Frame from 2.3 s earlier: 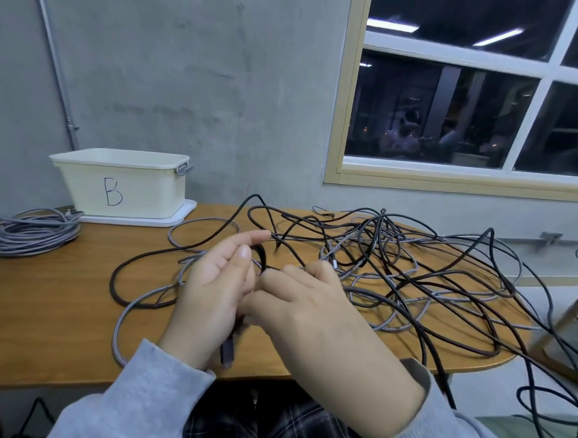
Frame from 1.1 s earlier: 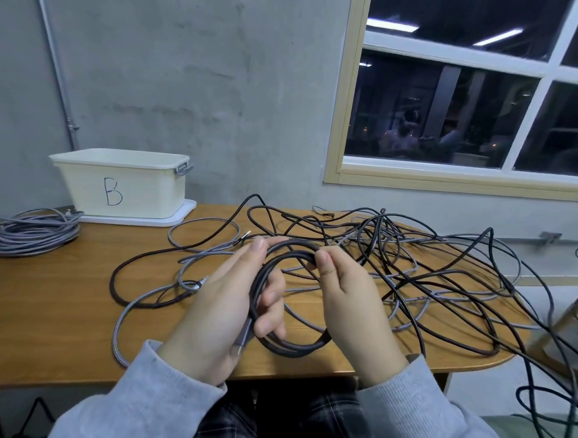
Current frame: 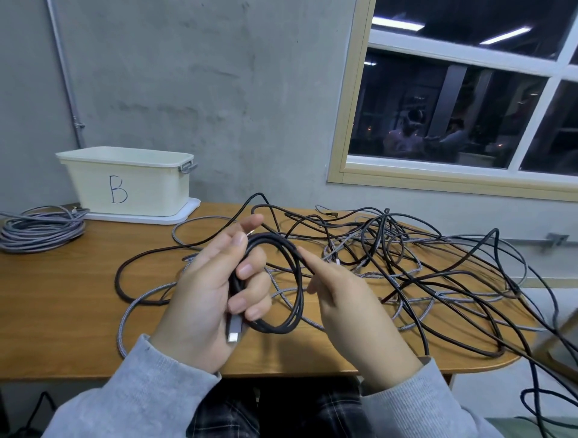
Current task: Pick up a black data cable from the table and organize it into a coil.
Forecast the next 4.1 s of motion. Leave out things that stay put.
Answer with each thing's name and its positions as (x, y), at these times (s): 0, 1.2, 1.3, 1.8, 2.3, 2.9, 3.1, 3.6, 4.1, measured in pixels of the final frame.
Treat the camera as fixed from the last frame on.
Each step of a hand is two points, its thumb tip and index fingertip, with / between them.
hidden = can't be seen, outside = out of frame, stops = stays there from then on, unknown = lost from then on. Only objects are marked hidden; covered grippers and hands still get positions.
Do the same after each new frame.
black data cable: (268, 282) (230, 264) (229, 263) (221, 291) (261, 312) (288, 307) (287, 308) (276, 295) (255, 279)
left hand: (248, 233)/(270, 219) (186, 218)/(191, 206) (181, 220)/(184, 207) (180, 220)/(198, 211) (276, 245)/(297, 243) (286, 277)/(311, 236) (266, 252)/(292, 212) (257, 245)/(286, 222) (235, 230)/(261, 220)
right hand: (318, 278)/(291, 235) (321, 315)/(310, 323) (309, 323)/(303, 333) (274, 326)/(262, 316) (262, 311)/(278, 308) (327, 246)/(308, 236) (325, 261)/(298, 251) (345, 251)/(330, 235) (329, 256)/(314, 244)

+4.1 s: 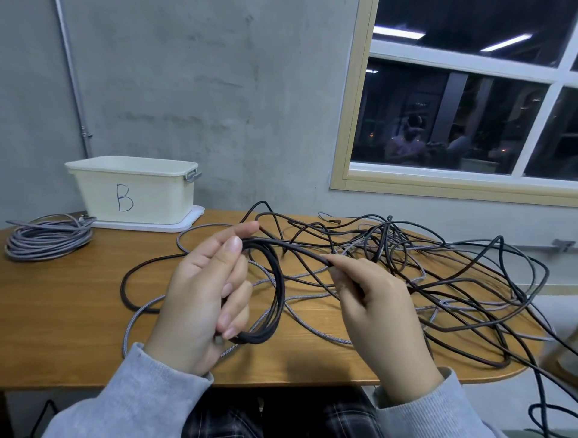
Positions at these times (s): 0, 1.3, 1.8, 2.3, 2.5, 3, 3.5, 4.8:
black data cable: (259, 289) (232, 271) (227, 266) (237, 270) (234, 294) (254, 281) (289, 269) (243, 243)
left hand: (240, 241)/(266, 231) (194, 221)/(202, 210) (185, 218)/(196, 211) (194, 224)/(210, 225) (214, 227)/(220, 234) (292, 268)/(288, 270) (293, 281)/(313, 245) (193, 188)/(211, 172)
right hand: (333, 266)/(317, 253) (306, 301)/(308, 304) (308, 296)/(295, 285) (280, 317)/(252, 294) (261, 333)/(237, 310) (264, 316)/(267, 306) (298, 258)/(293, 256) (317, 249)/(309, 253)

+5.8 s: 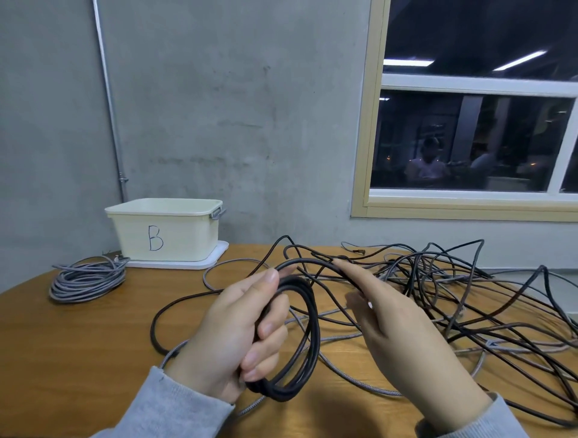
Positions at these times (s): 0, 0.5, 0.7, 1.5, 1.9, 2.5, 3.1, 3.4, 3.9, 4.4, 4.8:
black data cable: (291, 332) (306, 331) (306, 333) (277, 312) (224, 307) (245, 321) (304, 323) (324, 338) (319, 340) (288, 322) (239, 300)
left hand: (277, 273)/(308, 286) (297, 272)/(326, 257) (292, 277)/(315, 256) (233, 266)/(251, 250) (174, 283)/(172, 257) (222, 268)/(234, 249) (297, 293)/(323, 270) (313, 295)/(335, 280) (301, 295)/(325, 274) (220, 263)/(260, 261) (169, 258)/(200, 249)
right hand: (343, 292)/(324, 252) (340, 290)/(315, 278) (341, 289)/(320, 283) (364, 320)/(326, 287) (323, 367)/(321, 360) (285, 356)/(267, 358) (306, 318)/(311, 304) (324, 299)/(323, 292) (352, 286)/(323, 277) (359, 298)/(327, 273) (325, 332)/(304, 318)

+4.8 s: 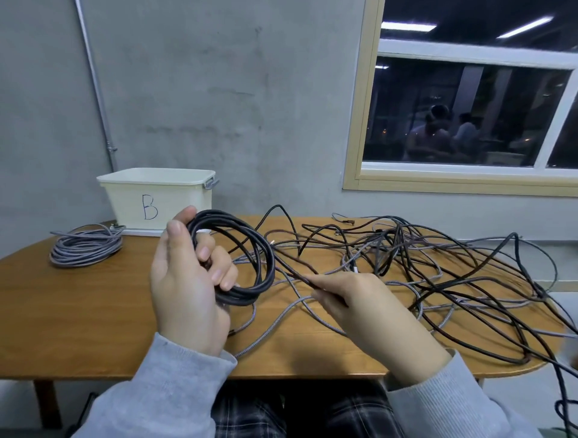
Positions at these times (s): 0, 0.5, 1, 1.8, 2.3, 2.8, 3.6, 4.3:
black data cable: (233, 256) (234, 259) (239, 259) (293, 275) (312, 283) (323, 211) (288, 163) (277, 250)
left hand: (168, 217)/(197, 209) (199, 218)/(197, 206) (268, 238)/(243, 218) (292, 264)/(313, 246) (321, 258)/(338, 238) (319, 174)/(347, 149) (283, 111)/(307, 85) (265, 204)/(287, 169)
right hand: (310, 285)/(292, 274) (304, 295)/(299, 302) (286, 329)/(290, 331) (299, 283)/(298, 277) (355, 246)/(347, 243) (395, 168)/(384, 177) (400, 82)/(391, 98) (287, 195)/(269, 181)

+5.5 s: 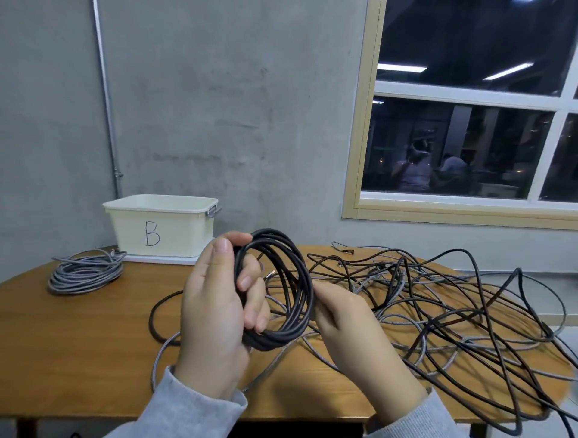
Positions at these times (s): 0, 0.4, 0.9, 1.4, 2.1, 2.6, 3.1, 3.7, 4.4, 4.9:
black data cable: (277, 289) (251, 280) (255, 288) (252, 284) (293, 312) (293, 322) (306, 334) (310, 333) (275, 288) (252, 284)
left hand: (224, 238)/(251, 246) (213, 240)/(224, 240) (265, 253)/(244, 233) (282, 286)/(287, 242) (300, 309)/(318, 265) (298, 291)/(313, 253) (304, 291)/(324, 263) (309, 283)/(325, 269) (233, 242)/(253, 230) (198, 243)/(212, 242)
right hand: (308, 298)/(289, 302) (298, 312)/(278, 298) (296, 333)/(295, 315) (287, 331)/(303, 324) (344, 269)/(329, 256) (324, 286)/(308, 258) (321, 301)/(299, 281) (322, 301)/(304, 279) (343, 282)/(339, 272) (346, 292)/(322, 270)

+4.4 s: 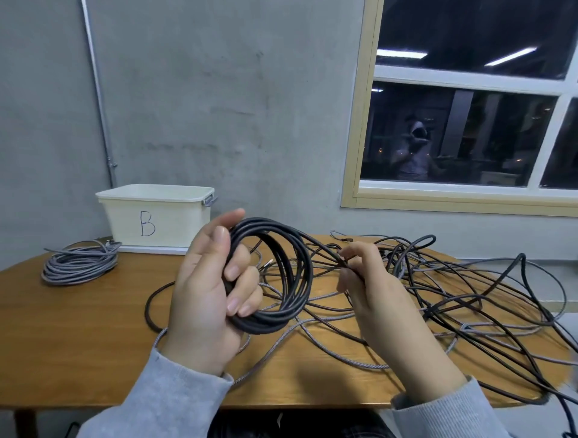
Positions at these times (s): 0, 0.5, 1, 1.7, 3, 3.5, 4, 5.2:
black data cable: (271, 275) (247, 271) (244, 269) (228, 279) (283, 297) (292, 310) (297, 320) (249, 264)
left hand: (225, 226)/(246, 213) (189, 228)/(203, 226) (212, 228)/(207, 228) (248, 231)/(218, 224) (305, 287)/(311, 256) (298, 274)/(315, 240) (305, 290)/(317, 243) (196, 218)/(215, 212)
right hand: (341, 268)/(337, 258) (344, 278)/(320, 257) (299, 302)/(293, 284) (286, 338)/(263, 335) (303, 252)/(305, 246) (322, 268)/(300, 243) (314, 275)/(299, 265) (319, 274)/(333, 282)

